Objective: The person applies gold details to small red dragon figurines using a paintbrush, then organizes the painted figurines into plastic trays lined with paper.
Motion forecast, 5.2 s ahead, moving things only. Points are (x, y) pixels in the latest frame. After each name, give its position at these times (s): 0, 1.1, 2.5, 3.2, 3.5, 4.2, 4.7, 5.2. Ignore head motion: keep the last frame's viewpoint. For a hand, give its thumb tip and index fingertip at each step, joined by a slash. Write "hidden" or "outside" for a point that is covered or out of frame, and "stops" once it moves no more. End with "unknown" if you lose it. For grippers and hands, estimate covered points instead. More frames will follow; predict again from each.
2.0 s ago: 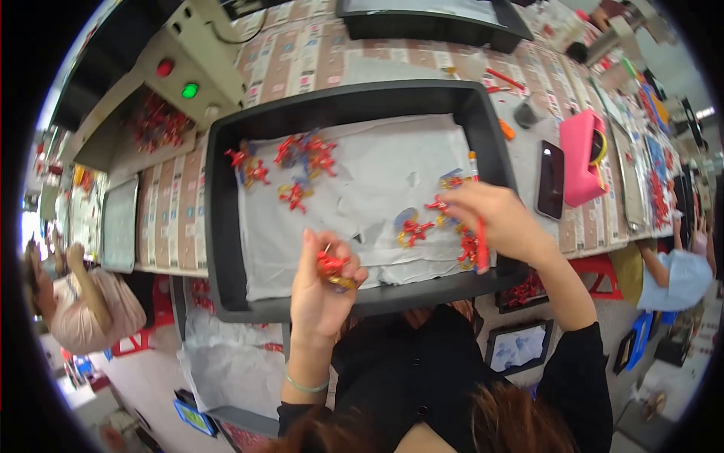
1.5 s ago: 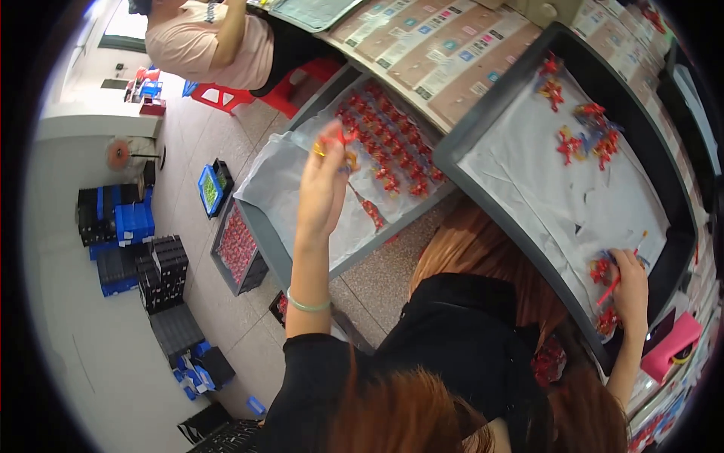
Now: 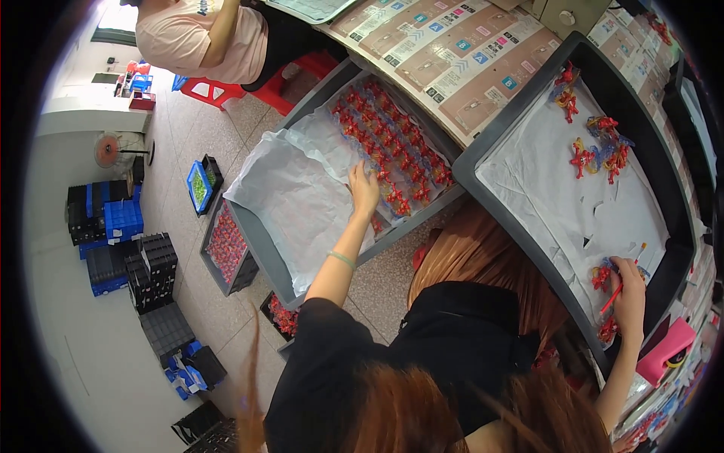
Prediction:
red-handled paintbrush: (621, 283) (640, 293) (663, 319) (671, 356) (679, 319) (657, 304) (651, 322) (651, 330)
red figurine with gold and blue base: hidden hidden (622, 292) (615, 288) (613, 267) (598, 290) (595, 282) (596, 300)
red figurine with gold and blue base: hidden hidden (651, 294) (651, 294) (651, 294) (639, 283) (623, 282) (629, 291)
left hand: (373, 174)/(365, 163) (340, 120)/(333, 110) (614, 316)/(625, 273) (605, 312)/(619, 272) (605, 253)/(622, 257) (617, 279)/(618, 278) (621, 268)/(622, 261) (625, 284)/(629, 248)
right hand: (617, 275)/(618, 261) (638, 273)/(640, 260) (653, 342)/(657, 302) (653, 328)/(654, 327) (677, 288)/(675, 282) (647, 291)/(652, 273) (645, 303)/(642, 288) (644, 316)/(640, 302)

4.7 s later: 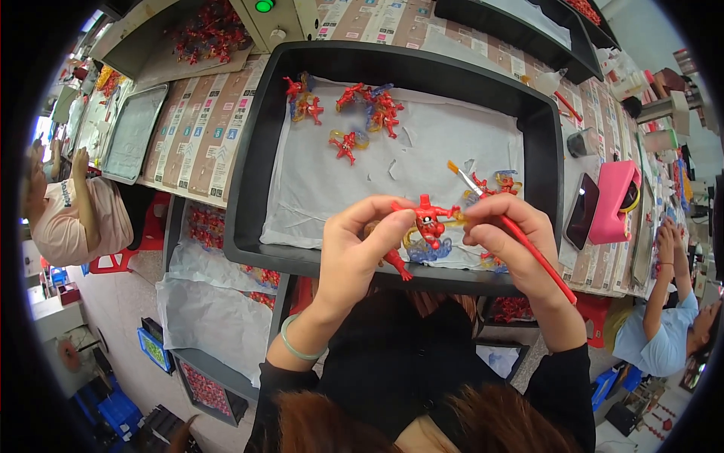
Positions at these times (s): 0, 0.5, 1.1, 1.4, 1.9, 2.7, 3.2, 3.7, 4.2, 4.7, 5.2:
red-handled paintbrush: (511, 230) (515, 239) (581, 246) (579, 257) (522, 226) (568, 236) (570, 214) (482, 254) (527, 178) (508, 169) (511, 178)
red figurine with gold and blue base: (387, 254) (401, 268) (407, 286) (406, 284) (399, 287) (395, 299) (371, 306) (379, 323) (260, 338) (279, 320) (284, 316)
red figurine with gold and blue base: (430, 226) (442, 229) (446, 236) (439, 240) (432, 228) (429, 225) (424, 238) (427, 288) (256, 314) (279, 308) (289, 303)
left hand: (408, 219)/(413, 209) (423, 230)/(412, 190) (451, 281)/(424, 195) (450, 278)/(419, 197) (440, 265)/(417, 185) (425, 262)/(451, 238) (411, 265)/(452, 250) (402, 275)/(446, 278) (253, 319)/(259, 320) (275, 294)/(278, 303) (290, 290)/(291, 293)
right hand: (480, 222)/(467, 210) (487, 236)/(471, 226) (550, 243)/(530, 217) (515, 253)/(514, 248) (480, 226)/(487, 206) (507, 226)/(490, 230) (521, 196)/(505, 195) (454, 289)/(463, 266) (506, 169)/(492, 162) (486, 163)/(473, 158) (488, 168)/(476, 165)

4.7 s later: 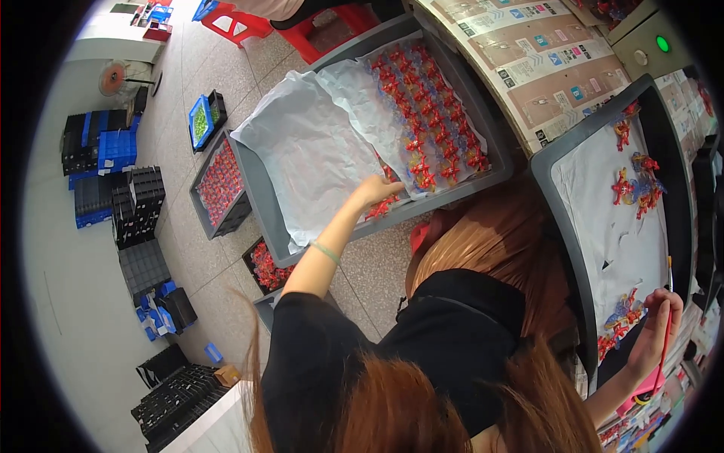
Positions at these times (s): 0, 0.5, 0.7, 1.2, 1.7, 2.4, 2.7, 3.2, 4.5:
red figurine with gold and blue base: (377, 210) (383, 211) (375, 212) (350, 208) (362, 214) (368, 199) (377, 190) (378, 190) (387, 170)
red figurine with gold and blue base: (388, 200) (399, 203) (390, 207) (374, 210) (381, 206) (392, 189) (399, 193) (413, 185) (413, 185)
left hand: (399, 188)/(389, 195) (413, 197)/(410, 199) (405, 201)/(400, 200) (376, 204)/(371, 199) (384, 204)/(375, 200) (386, 184)/(383, 185) (396, 186)/(391, 184) (386, 166)/(391, 167) (387, 171)/(385, 161)

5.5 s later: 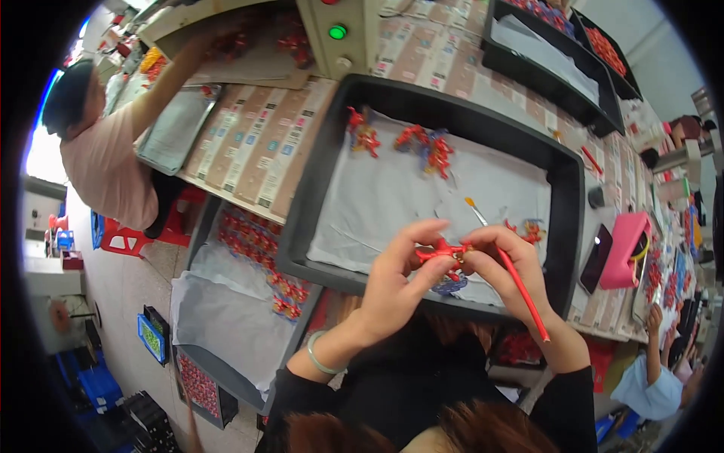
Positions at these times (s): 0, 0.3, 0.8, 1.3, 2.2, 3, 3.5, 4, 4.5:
red-handled paintbrush: (509, 266) (536, 278) (557, 284) (601, 241) (497, 293) (542, 299) (596, 242) (544, 240) (552, 261)
red figurine with gold and blue base: (445, 263) (465, 270) (469, 271) (459, 269) (449, 267) (468, 316) (447, 322) (447, 297) (446, 292)
red figurine with gold and blue base: hidden hidden hidden hidden (496, 253) (494, 264) (466, 257) (441, 258) (438, 247)
red figurine with gold and blue base: (532, 232) (532, 232) (532, 232) (532, 232) (532, 232) (532, 232) (532, 232) (522, 240) (493, 267)
left hand: (441, 260)/(440, 229) (452, 264)/(452, 250) (484, 294)/(489, 259) (474, 291)/(479, 251) (483, 258)/(482, 239) (496, 295)/(499, 258) (482, 290)/(491, 262) (471, 272)/(473, 249) (474, 263)/(473, 251)
right hand: (470, 258)/(471, 237) (496, 267)/(494, 254) (538, 287)/(524, 257) (571, 220)/(564, 217) (499, 298)/(505, 298) (520, 282)/(535, 272) (567, 221)/(559, 219) (531, 231)/(533, 227) (524, 245)/(502, 246)

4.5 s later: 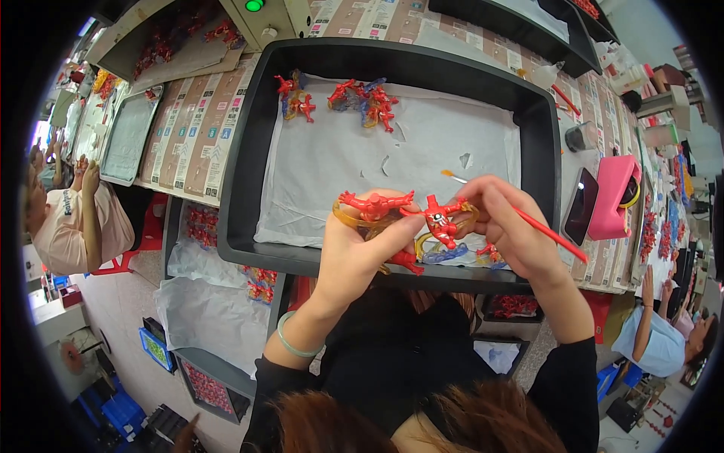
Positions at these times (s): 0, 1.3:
red-handled paintbrush: (520, 214) (571, 219)
red figurine with gold and blue base: (400, 259) (372, 289)
red figurine with gold and blue base: (372, 211) (373, 231)
red figurine with gold and blue base: (442, 228) (420, 219)
left hand: (418, 225)/(417, 211) (380, 239)/(425, 222)
right hand: (481, 197)/(456, 200) (510, 207)/(489, 209)

